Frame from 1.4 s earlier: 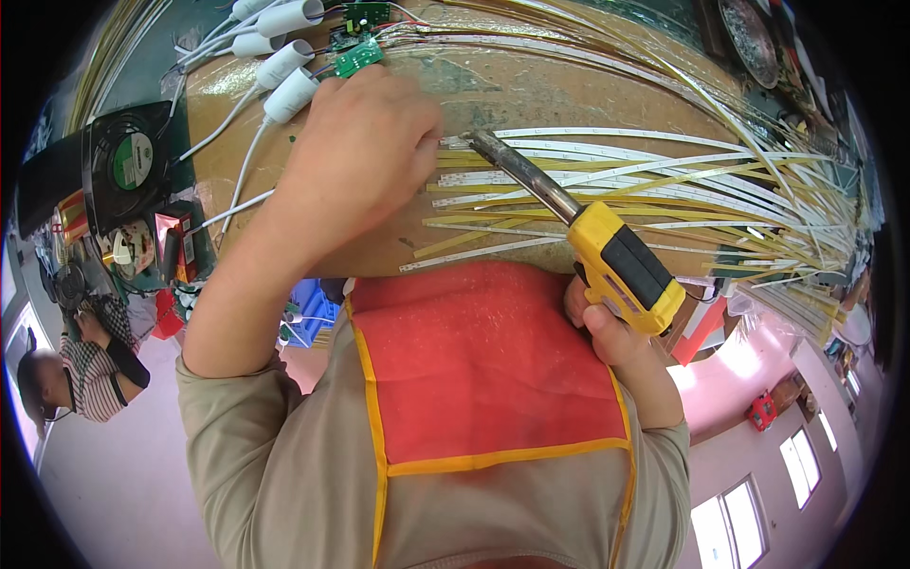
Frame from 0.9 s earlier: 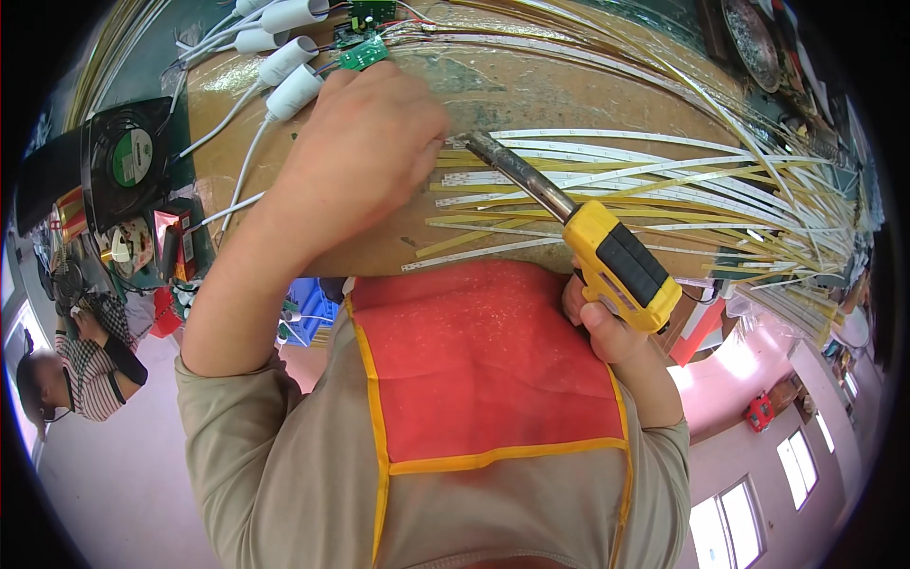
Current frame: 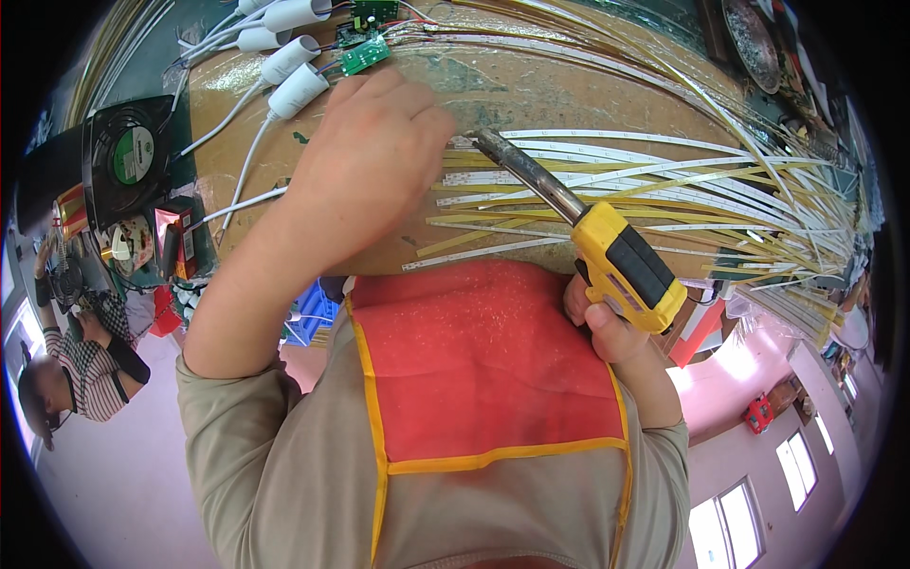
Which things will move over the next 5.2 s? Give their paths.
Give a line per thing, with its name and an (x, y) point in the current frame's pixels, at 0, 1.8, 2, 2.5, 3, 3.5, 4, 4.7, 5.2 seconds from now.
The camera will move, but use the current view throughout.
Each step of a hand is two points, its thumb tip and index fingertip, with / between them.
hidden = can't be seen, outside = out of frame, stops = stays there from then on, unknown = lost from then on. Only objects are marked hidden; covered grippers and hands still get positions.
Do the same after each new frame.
yellow soldering gun: (620, 259) (629, 264) (629, 264) (615, 265) (610, 260) (634, 264) (672, 258) stops
right hand: (580, 309)/(577, 293) (592, 309)/(588, 298) (590, 309)/(587, 299) (575, 320)/(575, 258) (573, 315)/(572, 261) (592, 314)/(588, 274) (626, 301)/(628, 221) (625, 301)/(623, 253) (635, 303)/(633, 219)

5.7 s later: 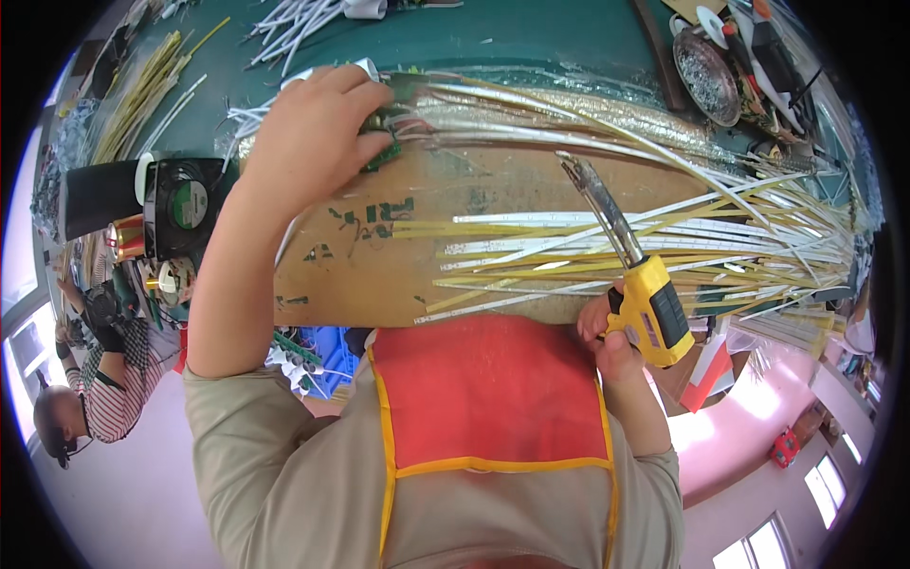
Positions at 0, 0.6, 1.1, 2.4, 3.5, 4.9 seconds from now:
yellow soldering gun: (654, 303) (644, 301) (651, 304) (643, 310) (593, 307) (613, 318)
white lamp cap with cable and circuit board: hidden outside (339, 238) (337, 231) stops
left hand: (373, 127)/(383, 88) outside (341, 252)/(341, 216) (428, 234)/(440, 226) stops
right hand: (612, 343)/(611, 272) (607, 337)/(603, 297) (610, 343)/(611, 271) (599, 353)/(596, 294) (562, 355)/(564, 311) (578, 360)/(578, 349)

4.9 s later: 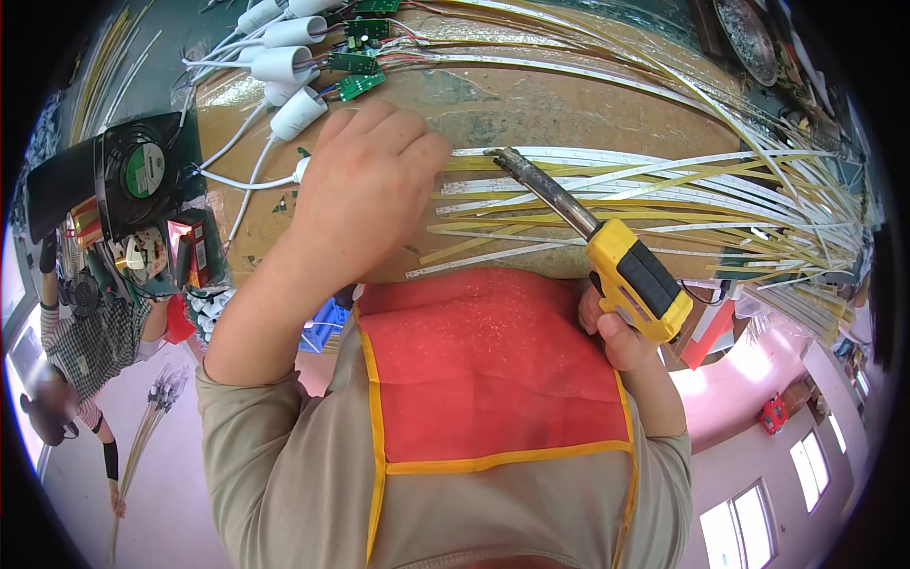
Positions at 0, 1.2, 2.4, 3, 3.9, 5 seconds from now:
left hand: (421, 166)/(435, 153) (438, 149)/(438, 141) unknown
right hand: (592, 319)/(591, 305) (590, 318)/(585, 261) (590, 314)/(587, 306) (585, 311)/(581, 296) (585, 309)/(582, 287) (585, 315)/(581, 299)

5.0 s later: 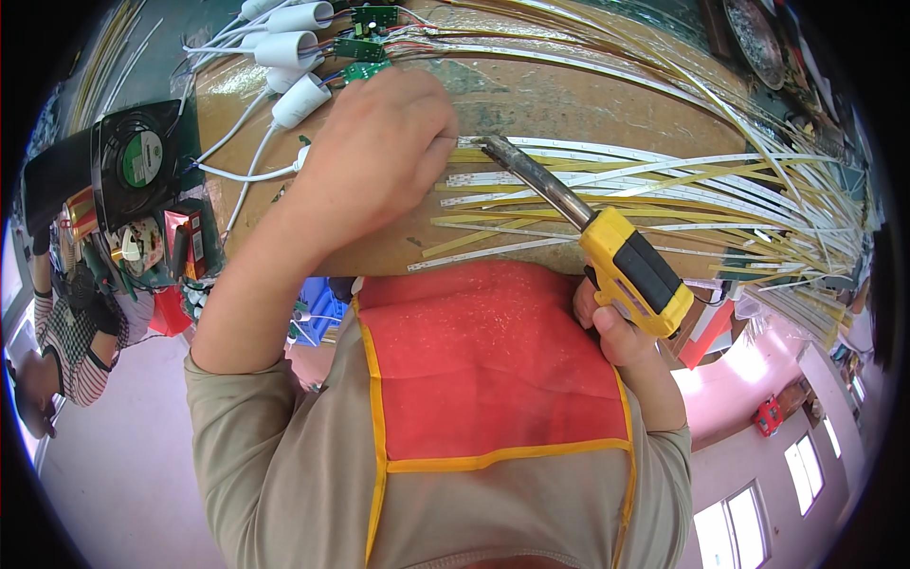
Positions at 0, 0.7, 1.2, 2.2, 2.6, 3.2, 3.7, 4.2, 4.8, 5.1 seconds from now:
yellow soldering gun: (630, 263) (625, 260) (681, 254) (685, 257) (689, 262) (709, 265) (706, 264) (708, 262) (716, 266) (719, 265)
white lamp cap with cable and circuit board: (303, 159) (304, 160) (303, 159) (305, 159) (322, 155) outside (335, 5) stops
left hand: (441, 139)/(441, 129) (441, 139)/(439, 131) (441, 139)/(438, 131) (442, 139)/(439, 131) (385, 156)/(402, 116) (338, 13)/outside (402, 182)/(411, 160) (454, 207)/(464, 178) (564, 181)/(553, 176) (568, 171)/(556, 166)
right hand: (588, 312)/(583, 296) (586, 311)/(584, 286) (641, 298)/(634, 220) (640, 301)/(636, 217) (644, 303)/(638, 220) (668, 302)/(656, 217) (668, 304)/(656, 217) (666, 305)/(654, 216) (676, 305)/(666, 221) (683, 307)/(671, 223)

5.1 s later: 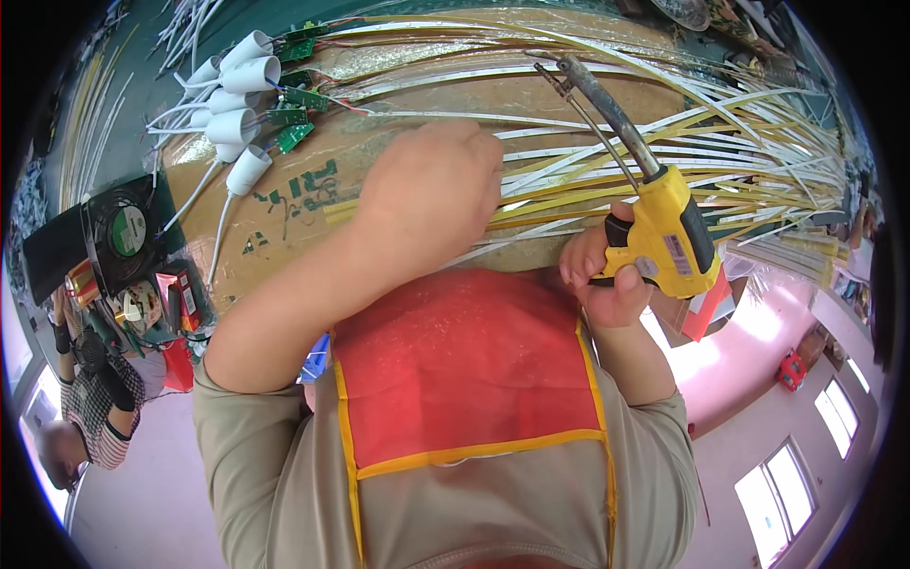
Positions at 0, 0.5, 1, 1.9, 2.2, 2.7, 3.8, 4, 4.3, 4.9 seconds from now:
yellow soldering gun: (668, 228) (681, 232) (714, 237) (720, 226) (706, 209) (705, 214) (675, 202) (672, 200) (681, 211) (676, 213)
bunch of white and yellow LED strips: (583, 179) (584, 183) (592, 179) (589, 170) (585, 166) (573, 162) (559, 169) stops
left hand: (491, 173)/(480, 171) (523, 190)/(500, 174) (559, 192)/(543, 171) (552, 160)/(545, 153) (521, 142)/(525, 126) (460, 215)/(472, 179) (446, 236)/(449, 220) (438, 228)/(448, 214) (423, 199)/(437, 177) (418, 175)/(413, 142)
right hand: (635, 280)/(610, 197) (647, 283)/(621, 198) (666, 278)/(658, 184) (669, 272)/(663, 175) (659, 250)/(650, 169) (657, 255)/(645, 172) (625, 254)/(616, 166) (620, 252)/(613, 167) (628, 263)/(620, 167) (624, 267)/(613, 175)

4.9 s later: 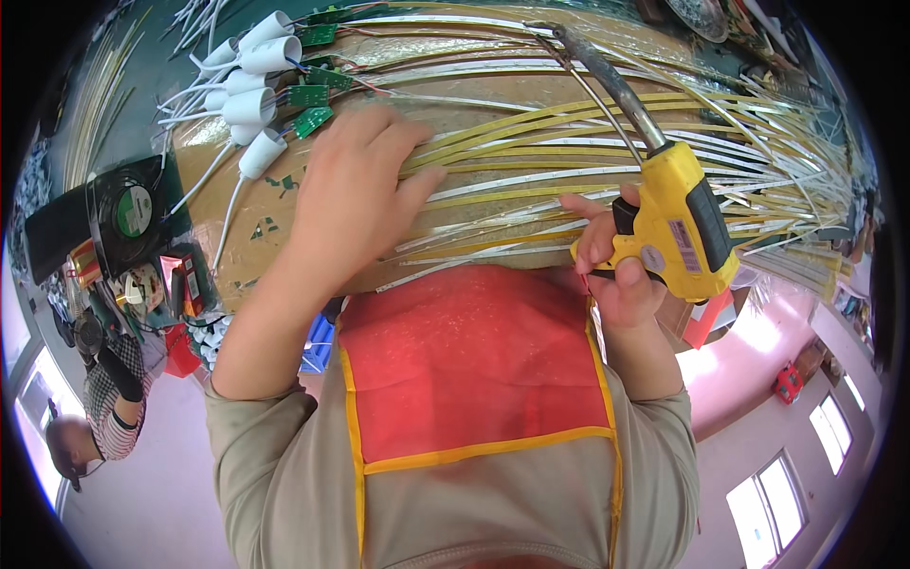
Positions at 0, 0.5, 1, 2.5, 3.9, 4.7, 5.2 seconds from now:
yellow soldering gun: (682, 216) (688, 221) (698, 225) (709, 207) (646, 238) (603, 251) (620, 246)
white lamp cap with cable and circuit board: hidden hidden hidden hidden hidden outside (280, 202)
bunch of white and yellow LED strips: (569, 171) (569, 171) (578, 176) (560, 189) (542, 182) stops
left hand: (428, 168)/(424, 134) (440, 169)/(431, 152) (439, 171)/(439, 161) (378, 238)/(375, 201) (369, 169)/(360, 149) outside (229, 217)/(224, 191)
right hand: (630, 267)/(621, 176) (639, 272)/(627, 180) (646, 276)/(634, 183) (661, 245)/(652, 163) (598, 304)/(581, 205) (558, 304)/(551, 232) (576, 306)/(562, 212)

